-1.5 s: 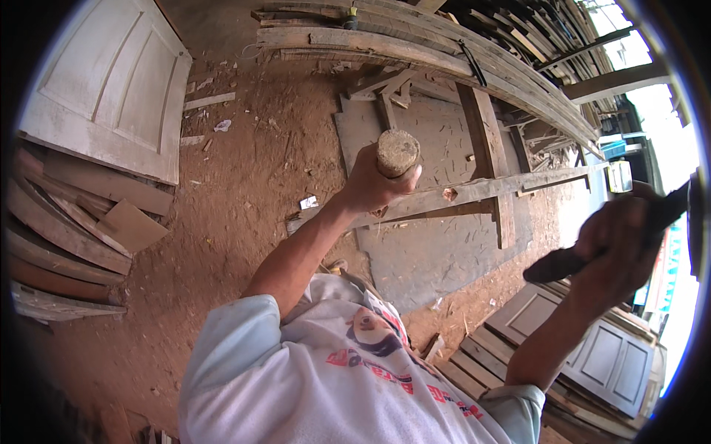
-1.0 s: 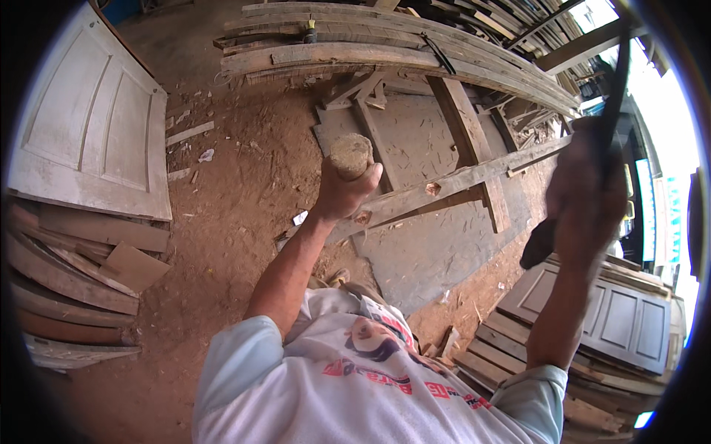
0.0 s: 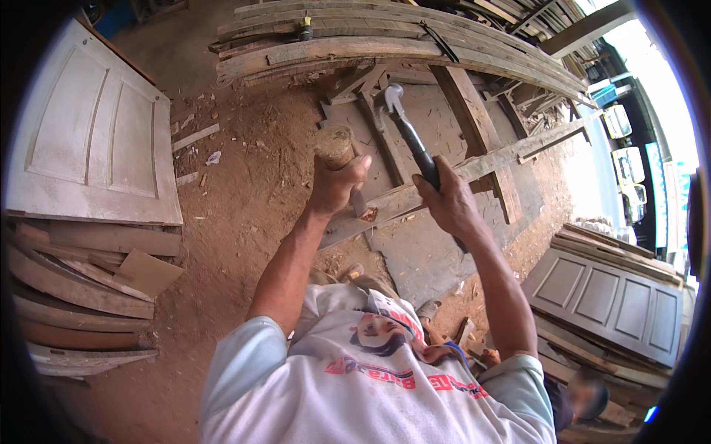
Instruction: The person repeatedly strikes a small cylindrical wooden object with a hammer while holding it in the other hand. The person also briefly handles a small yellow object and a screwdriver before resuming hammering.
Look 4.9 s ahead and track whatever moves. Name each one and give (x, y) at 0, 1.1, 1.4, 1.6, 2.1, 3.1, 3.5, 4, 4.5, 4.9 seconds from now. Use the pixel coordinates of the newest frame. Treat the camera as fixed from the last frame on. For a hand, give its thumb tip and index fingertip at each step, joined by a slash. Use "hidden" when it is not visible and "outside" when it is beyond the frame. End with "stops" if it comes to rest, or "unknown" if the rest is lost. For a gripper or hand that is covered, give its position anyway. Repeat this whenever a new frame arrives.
wooden-handled chisel: (344, 173) (326, 175) (321, 175) (319, 175) (364, 176) (351, 207) (356, 190) (381, 167) (383, 180) (402, 177)
black-handled claw hammer: (423, 161) (410, 171) (409, 168) (408, 165) (409, 167) (406, 166) (406, 166) (429, 185) (478, 199) (540, 203)
left hand: (365, 161)/(360, 164) (315, 128)/(314, 137) (296, 122)/(301, 134) (291, 123)/(298, 138) (384, 190)/(372, 176) (355, 223)/(351, 199) (372, 195)/(361, 179) (410, 160)/(398, 168) (409, 180)/(397, 179) (431, 186)/(422, 174)
right hand: (417, 180)/(430, 177) (402, 175)/(413, 176) (400, 173)/(410, 173) (400, 173)/(411, 173) (400, 175)/(410, 175) (400, 175)/(410, 174) (401, 176)/(410, 176) (419, 186)/(423, 183) (462, 208)/(467, 201) (498, 226)/(508, 213)

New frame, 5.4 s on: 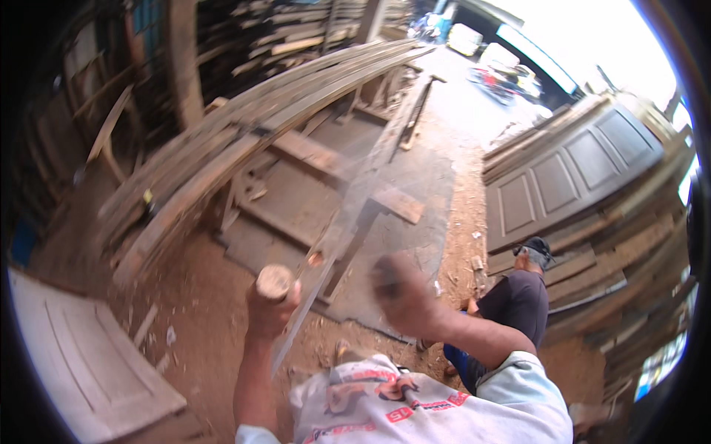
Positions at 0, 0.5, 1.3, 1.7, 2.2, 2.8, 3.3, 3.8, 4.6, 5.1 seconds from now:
wooden-handled chisel: (274, 294) (274, 291) (276, 281) (254, 290) (257, 295) (260, 290) (281, 284) (313, 282) (241, 347) (249, 362)
black-handled claw hammer: (389, 283) (348, 272) (405, 313) (417, 312) (401, 310) (380, 280) (341, 276) (381, 280) (414, 309) (376, 306)
left hand: (293, 290)/(285, 286) (294, 286)/(286, 279) (301, 252)/(293, 258) (273, 274)/(261, 251) (283, 279)/(268, 269) (287, 267)/(281, 266) (308, 278)/(298, 265) (337, 279)/(325, 259) (263, 339)/(235, 331) (273, 342)/(247, 334)
right hand: (368, 287)/(371, 279) (359, 286)/(369, 277) (399, 320)/(402, 321) (411, 311)/(413, 316) (397, 313)/(400, 315) (393, 279)/(391, 268) (361, 282)/(368, 273) (386, 286)/(390, 285) (408, 306)/(414, 314) (371, 314)/(374, 307)

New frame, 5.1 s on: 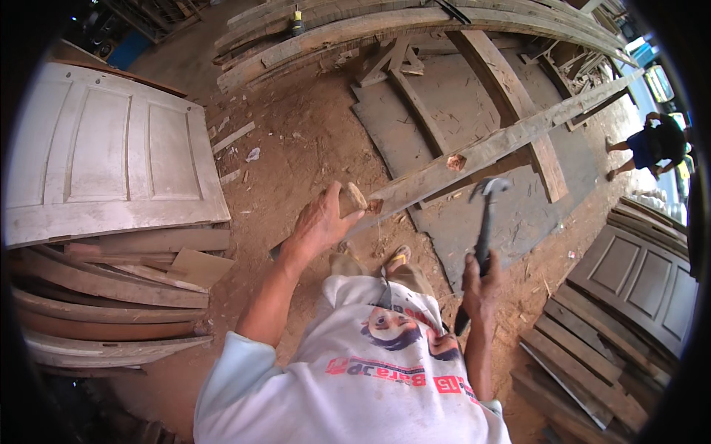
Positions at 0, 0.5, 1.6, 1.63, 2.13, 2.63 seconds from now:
wooden-handled chisel: (322, 220) (326, 217) (337, 20) stops
black-handled claw hammer: (481, 253) (474, 220) (457, 148) (454, 132) (378, 5) (378, 5)
black hacksaw: (453, 11) (453, 11) (453, 11) (453, 11) outside (448, 18)
left hand: (360, 215)/(339, 190) (370, 224)/(362, 195) (327, 48)/(328, 20) (332, 51)/(327, 23) (315, 229)/(290, 216) (318, 234)/(309, 230)
right hand: (469, 256)/(475, 251) (449, 245)/(453, 243) (455, 186)/(458, 186) (454, 168)/(457, 167) (429, 2)/outside (452, 32)/(455, 26)

